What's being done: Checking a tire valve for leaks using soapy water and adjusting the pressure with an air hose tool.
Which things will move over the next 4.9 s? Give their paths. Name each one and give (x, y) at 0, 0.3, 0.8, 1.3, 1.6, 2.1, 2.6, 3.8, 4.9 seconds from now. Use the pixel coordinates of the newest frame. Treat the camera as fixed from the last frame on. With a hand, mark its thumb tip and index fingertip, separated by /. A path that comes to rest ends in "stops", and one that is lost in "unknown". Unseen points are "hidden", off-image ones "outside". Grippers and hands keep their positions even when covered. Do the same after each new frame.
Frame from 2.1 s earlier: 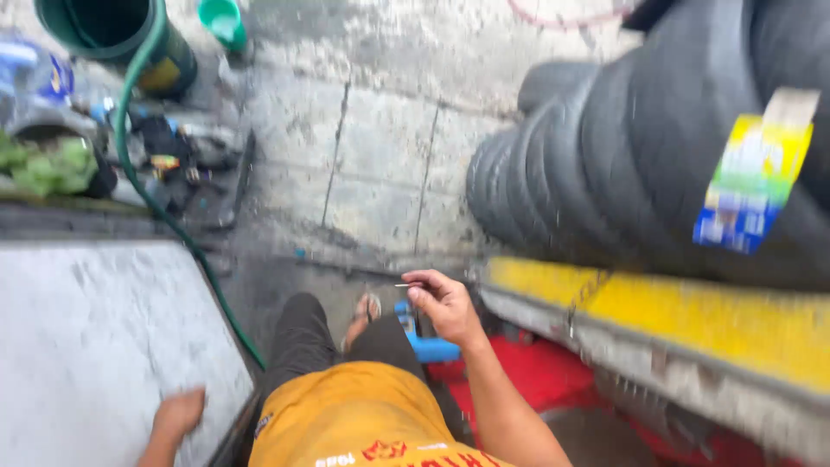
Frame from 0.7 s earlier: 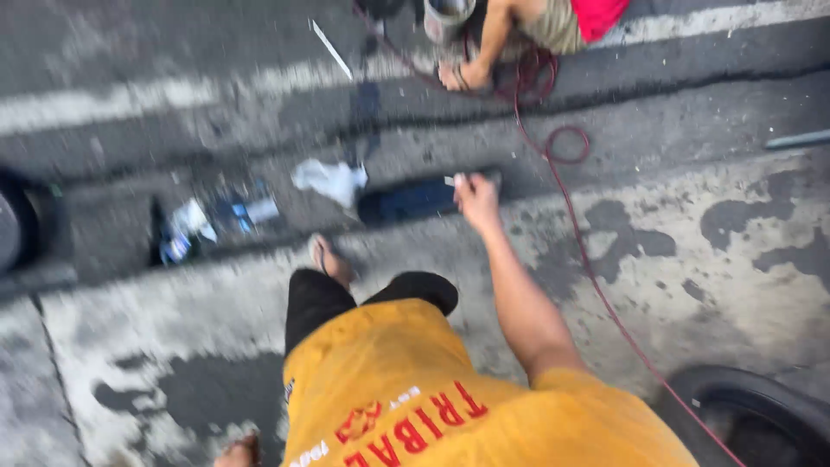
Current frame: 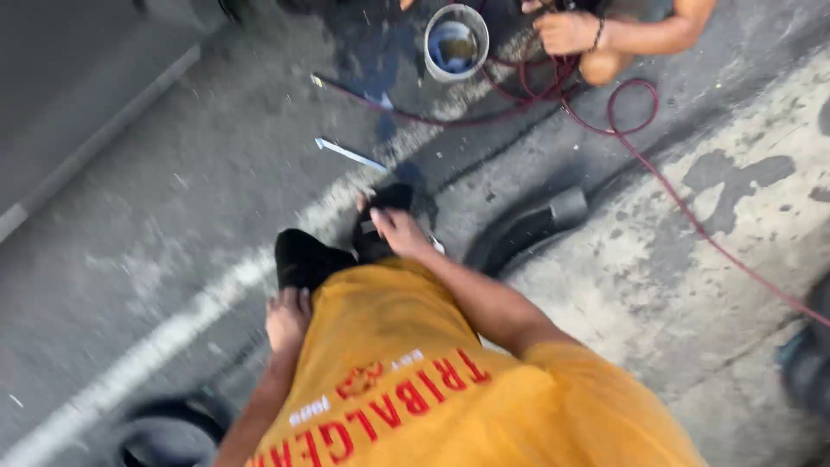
small metal valve core tool: (483, 161) (427, 94) (353, 7) outside outside stops
left hand: (305, 291)/(298, 297) (245, 210)/(238, 219) (320, 40)/(319, 44) (326, 34)/(329, 32) (323, 25)/(321, 32) (322, 25)/(320, 31) (323, 26)/(320, 31) (323, 26)/(321, 32) (315, 32)/(315, 37)
right hand: (374, 211)/(382, 232) (348, 140)/(353, 142) (359, 4)/(355, 13) outside outside outside outside outside outside

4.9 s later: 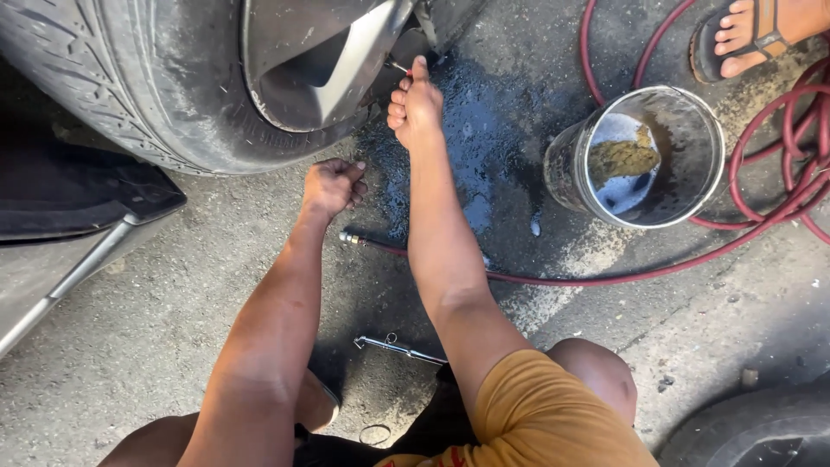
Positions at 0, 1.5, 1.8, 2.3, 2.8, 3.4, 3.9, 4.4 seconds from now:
left hand: (364, 166)/(364, 175) (384, 152)/(379, 156) (382, 154)/(377, 160) (368, 149)/(361, 159) (380, 160)/(366, 159) (370, 147)/(370, 150) stops
right hand: (421, 56)/(406, 86) (414, 58)/(396, 63) (412, 55)/(400, 57) (405, 76)/(411, 59) (411, 60)/(416, 53) (412, 62)/(412, 51) (427, 50)/(400, 55) (397, 58)/(400, 55)

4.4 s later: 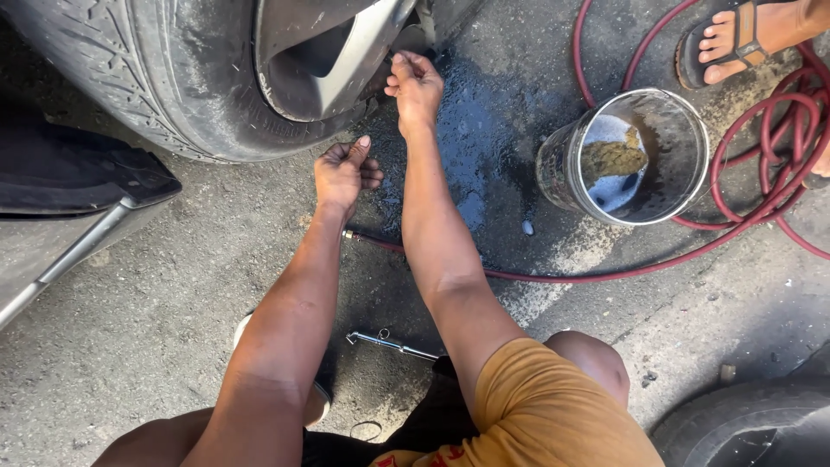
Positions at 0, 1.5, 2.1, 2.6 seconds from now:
small metal valve core tool: (393, 56) hidden (441, 94) (425, 88)
left hand: (370, 140)/(367, 151) (437, 125)/(438, 116) (430, 81)/(429, 78) (417, 78)/(416, 79)
right hand: (395, 56)/(397, 53) (753, 422)/(763, 387) (449, 99)/(454, 82) (428, 95)/(435, 88)

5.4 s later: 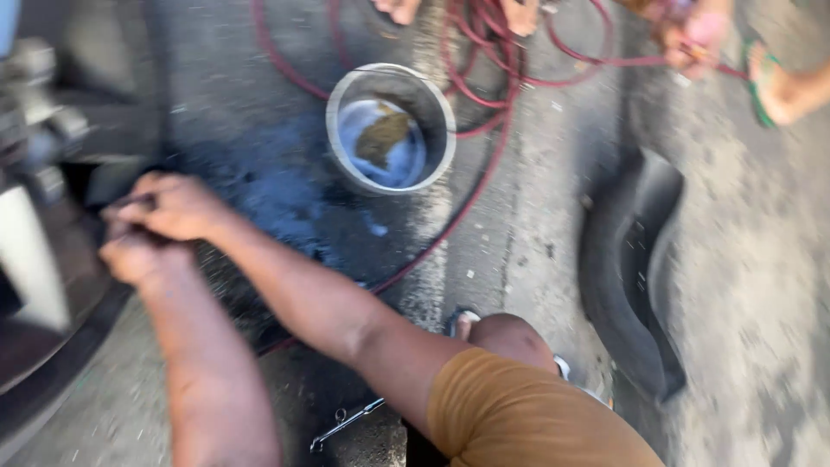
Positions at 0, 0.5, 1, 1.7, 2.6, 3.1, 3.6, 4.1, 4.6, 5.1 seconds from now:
red air hose with metal chuck: (223, 382) (223, 382) (223, 382) (223, 382) (223, 382) (223, 382) (213, 377) (211, 319) (167, 213) (152, 207)
left hand: (117, 217)/(135, 191) (101, 213)/(116, 210) (104, 210)/(123, 210) (104, 212)/(126, 211) (104, 218)/(113, 209) (169, 324)/(169, 304) (204, 416)/(189, 378) (202, 348)/(194, 337) (114, 412)/(85, 390) outside
right hand: (117, 210)/(137, 213) (107, 198)/(135, 217) (111, 216)/(131, 210) (95, 211)/(133, 217) (115, 206)/(133, 211) (111, 207)/(117, 224) (98, 211)/(95, 235) (179, 303)/(175, 307) (159, 227)/(150, 218) (130, 214)/(129, 219)

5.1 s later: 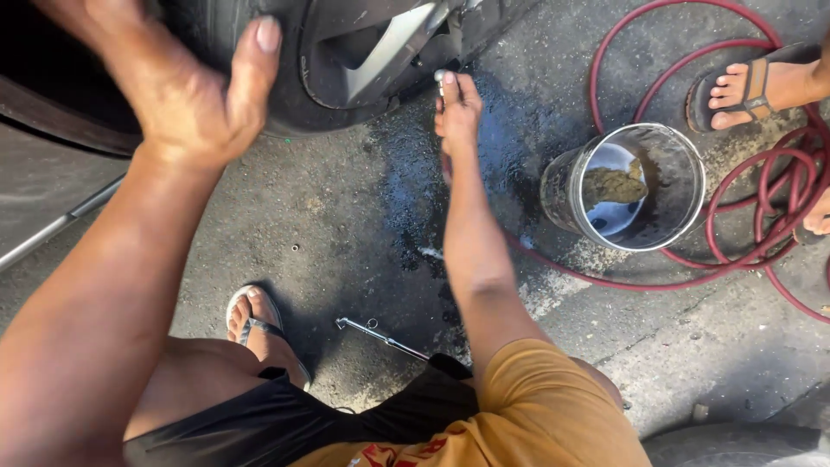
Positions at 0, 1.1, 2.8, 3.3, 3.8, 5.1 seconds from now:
red air hose with metal chuck: (441, 80) (420, 66) (419, 56) stops
right hand: (444, 72)/(437, 75) (433, 61)/(426, 60) (429, 53)/(406, 61) (432, 52)/(410, 57) stops

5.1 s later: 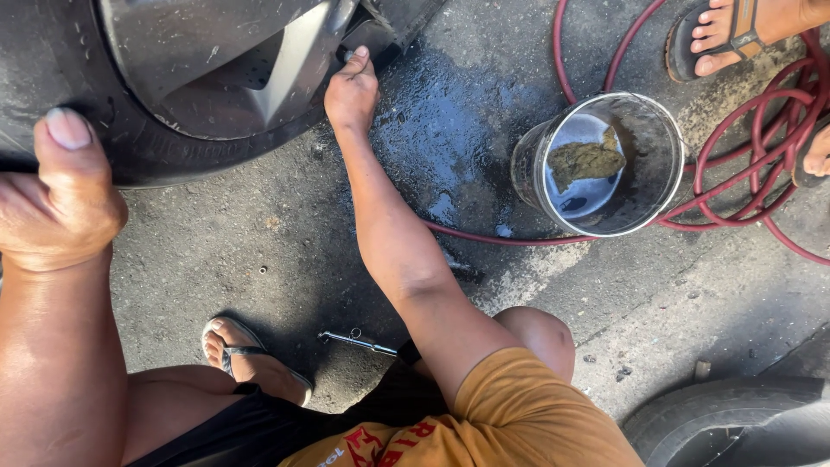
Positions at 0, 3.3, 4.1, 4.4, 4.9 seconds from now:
red air hose with metal chuck: (349, 56) (338, 67) (347, 67) (362, 140) (336, 236)
chrome tire pressure gauge: (364, 344) (364, 344) (369, 350) (309, 295) (375, 206)
left hand: (66, 115)/(59, 171) (296, 258)/(291, 249) (340, 344)/(351, 328) (272, 289)/(284, 263) (309, 198)/(305, 196)
right hand: (363, 48)/(343, 54) (359, 51)/(343, 53) (366, 55)/(349, 53) (378, 112)/(358, 141) (495, 146)/(429, 159)

